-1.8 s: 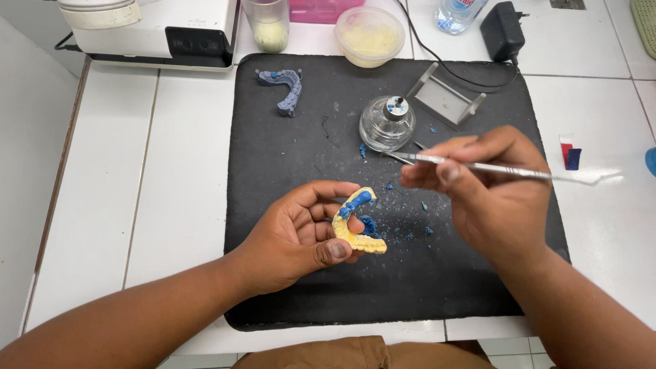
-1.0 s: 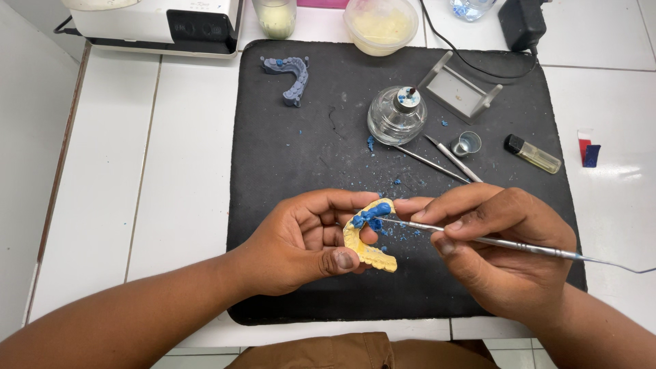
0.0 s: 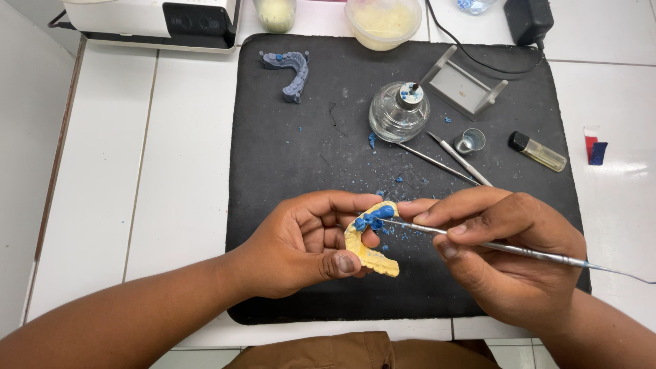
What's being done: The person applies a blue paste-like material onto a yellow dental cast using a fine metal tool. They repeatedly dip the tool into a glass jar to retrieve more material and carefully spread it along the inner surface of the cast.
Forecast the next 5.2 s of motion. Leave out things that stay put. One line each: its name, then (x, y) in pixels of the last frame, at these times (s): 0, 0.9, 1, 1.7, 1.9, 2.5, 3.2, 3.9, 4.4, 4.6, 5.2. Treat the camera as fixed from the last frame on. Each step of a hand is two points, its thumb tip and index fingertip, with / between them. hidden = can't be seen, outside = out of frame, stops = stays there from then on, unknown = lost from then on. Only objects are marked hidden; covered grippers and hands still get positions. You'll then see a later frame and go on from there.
yellow dental cast with blue wax: (354, 238) (355, 239) (354, 239) (358, 228) (354, 218) (345, 206) (345, 203) (345, 205) (345, 204) (346, 206) (353, 205)
double-ended metal dental tool: (509, 249) (509, 247) (509, 249) (516, 205) (527, 150) (504, 157) (498, 161) (493, 163) (506, 155) (503, 152) (507, 102)
left hand: (355, 260)/(379, 206) (355, 262)/(380, 206) (357, 262)/(381, 208) (363, 270)/(358, 200) (365, 257)/(346, 191) (362, 234)/(327, 183) (362, 233)/(330, 180) (361, 234)/(331, 181) (359, 236)/(333, 179) (360, 239)/(336, 181) (363, 236)/(349, 179)
right hand: (445, 241)/(457, 236) (447, 241)/(459, 230) (449, 244)/(461, 232) (474, 203)/(485, 197) (480, 146)/(491, 146) (466, 186)/(482, 185) (455, 197)/(472, 190) (457, 198)/(473, 191) (469, 178)/(480, 173) (460, 176)/(474, 174) (469, 92)/(474, 87)

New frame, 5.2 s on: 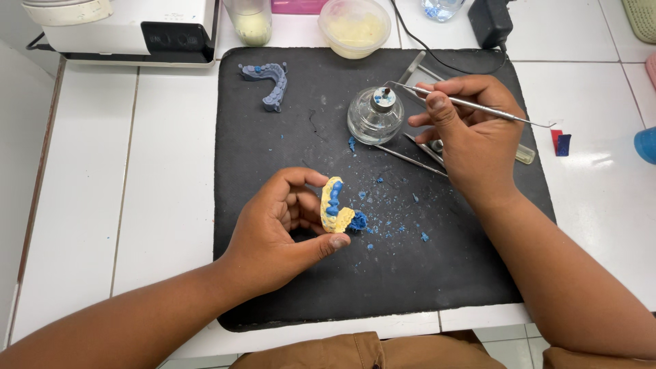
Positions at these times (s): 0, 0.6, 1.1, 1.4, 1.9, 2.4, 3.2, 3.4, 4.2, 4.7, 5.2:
yellow dental cast with blue wax: (332, 209) (330, 219) (335, 241) (337, 241) (337, 243) (336, 243) (337, 246) (338, 246) (338, 248) (337, 229) (327, 228)
double-ended metal dental tool: (472, 105) (476, 162) (480, 234) (482, 243) (482, 244) (483, 246) (482, 246) (483, 246) (484, 247) (498, 171) (485, 154)
left hand: (344, 240)/(327, 184) (338, 243)/(342, 185) (336, 262)/(360, 207) (336, 267)/(360, 209) (339, 268)/(361, 210) (339, 269)/(362, 211) (339, 270)/(362, 214) (338, 269)/(362, 213) (339, 273)/(363, 215) (347, 268)/(330, 201) (347, 258)/(306, 209)
right hand: (436, 96)/(441, 92) (437, 159)/(442, 156) (419, 235)/(439, 229) (415, 243)/(433, 234) (414, 245)/(432, 237) (418, 249)/(434, 238) (419, 248)/(435, 237) (420, 246)/(437, 238) (420, 248)/(437, 237) (444, 174)/(459, 169) (433, 185)/(454, 188)

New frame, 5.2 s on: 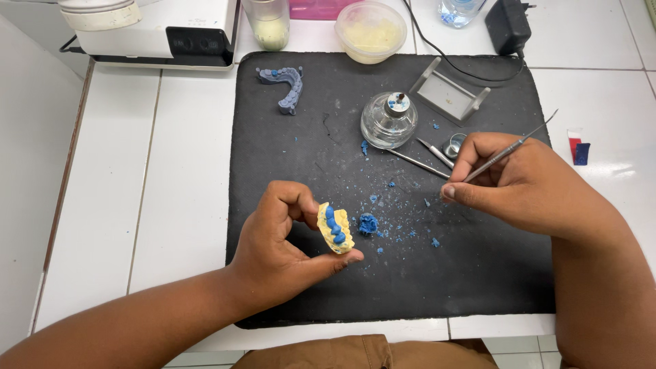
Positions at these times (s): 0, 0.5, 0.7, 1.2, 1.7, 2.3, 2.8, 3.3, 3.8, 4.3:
yellow dental cast with blue wax: (334, 229) (338, 226) (338, 225) (333, 210) (331, 206) (334, 205) (335, 206) (334, 207) (333, 205) (330, 203)
double-ended metal dental tool: (496, 158) (527, 148) (539, 149) (514, 163) (516, 195) (514, 199) (510, 202) (509, 190) (529, 161) (488, 93)
left hand: (354, 259)/(314, 209) (350, 258)/(339, 195) (344, 255)/(351, 192) (333, 225)/(353, 181) (331, 216)/(350, 180) (334, 215)/(354, 179) (336, 216)/(354, 180) (336, 219)/(354, 180) (332, 216)/(348, 177) (330, 215)/(348, 177)
right hand: (442, 189)/(464, 192) (467, 163)/(478, 158) (474, 168)/(491, 158) (466, 174)/(479, 167) (465, 198)/(483, 197) (461, 200)/(479, 200) (459, 201)/(472, 203) (463, 193)/(477, 190) (484, 157)/(498, 153) (445, 91)/(459, 87)

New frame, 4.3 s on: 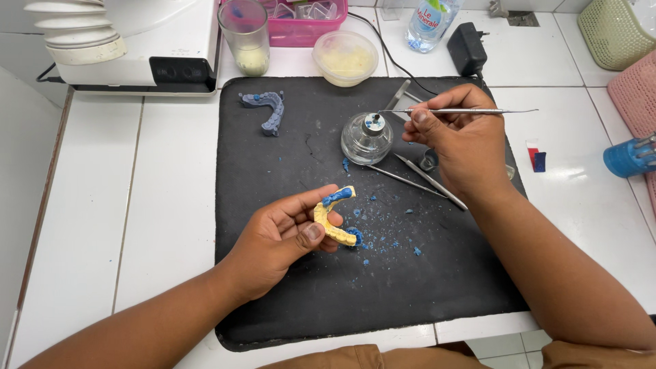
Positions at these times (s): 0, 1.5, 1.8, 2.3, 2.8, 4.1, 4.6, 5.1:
yellow dental cast with blue wax: (321, 215) (323, 215) (323, 215) (323, 215) (324, 215) (314, 209) stops
double-ended metal dental tool: (458, 111) (455, 111) (456, 111) (458, 112) (459, 115) (485, 138) (507, 154) (508, 159)
left hand: (322, 226)/(336, 189) (322, 224)/(335, 189) (323, 224)/(336, 190) (324, 225)/(338, 191) (325, 225)/(337, 191) (315, 218)/(323, 188) stops
right hand: (420, 109)/(433, 106) (419, 108)/(429, 105) (421, 108)/(431, 105) (418, 109)/(430, 106) (418, 111)/(431, 107) (443, 130)/(462, 123) (456, 147)/(474, 138) (457, 151)/(472, 144)

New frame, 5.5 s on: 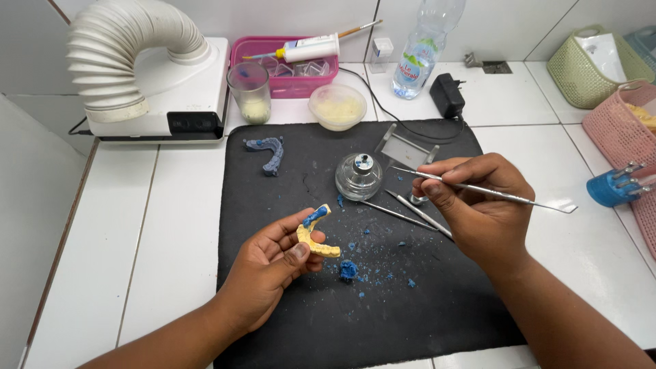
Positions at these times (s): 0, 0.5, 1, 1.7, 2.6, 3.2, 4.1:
yellow dental cast with blue wax: (304, 234) (303, 231) (305, 231) (304, 230) (308, 238) (322, 262) (322, 265)
double-ended metal dental tool: (477, 189) (439, 183) (426, 189) (422, 194) (436, 208) (433, 247) (430, 261)
left hand: (305, 244)/(312, 215) (303, 241)/(311, 211) (305, 242)/(312, 213) (304, 240)/(313, 213) (308, 247)/(317, 218) (318, 269)/(335, 238) (318, 274)/(337, 240)
right hand: (433, 184)/(446, 178) (403, 200)/(413, 194) (393, 211)/(402, 206) (388, 217)/(397, 212) (396, 220)/(404, 214) (385, 248)/(394, 242) (377, 264)/(387, 255)

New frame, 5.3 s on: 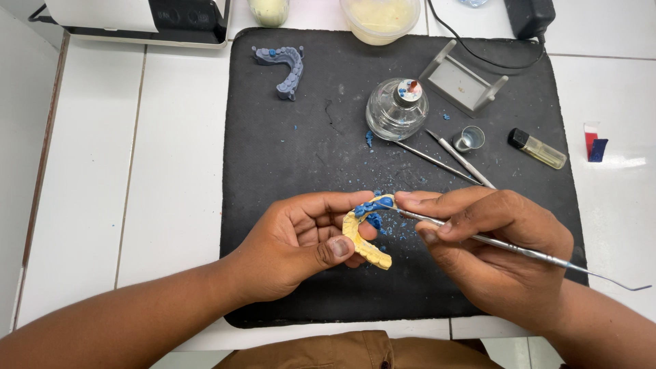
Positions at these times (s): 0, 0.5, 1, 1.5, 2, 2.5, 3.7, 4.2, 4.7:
yellow dental cast with blue wax: (351, 227) (351, 227) (347, 219) (337, 199) (337, 199) (338, 201) (338, 207) stops
double-ended metal dental tool: (502, 245) (505, 246) (547, 197) (508, 175) (502, 187) (498, 187) (515, 157) (489, 163) (540, 129)
left hand: (347, 238)/(370, 197) (350, 238)/(372, 198) (344, 232)/(364, 190) (336, 215)/(349, 172) (339, 215)/(351, 172) (339, 216)/(353, 175) (338, 220)/(353, 180) stops
right hand: (428, 236)/(445, 231) (429, 236)/(448, 234) (474, 203)/(494, 199) (470, 217)/(473, 209) (472, 227)/(473, 221) (475, 228)/(477, 222) (464, 187)/(474, 183) (448, 195)/(453, 191) (482, 134)/(491, 129)

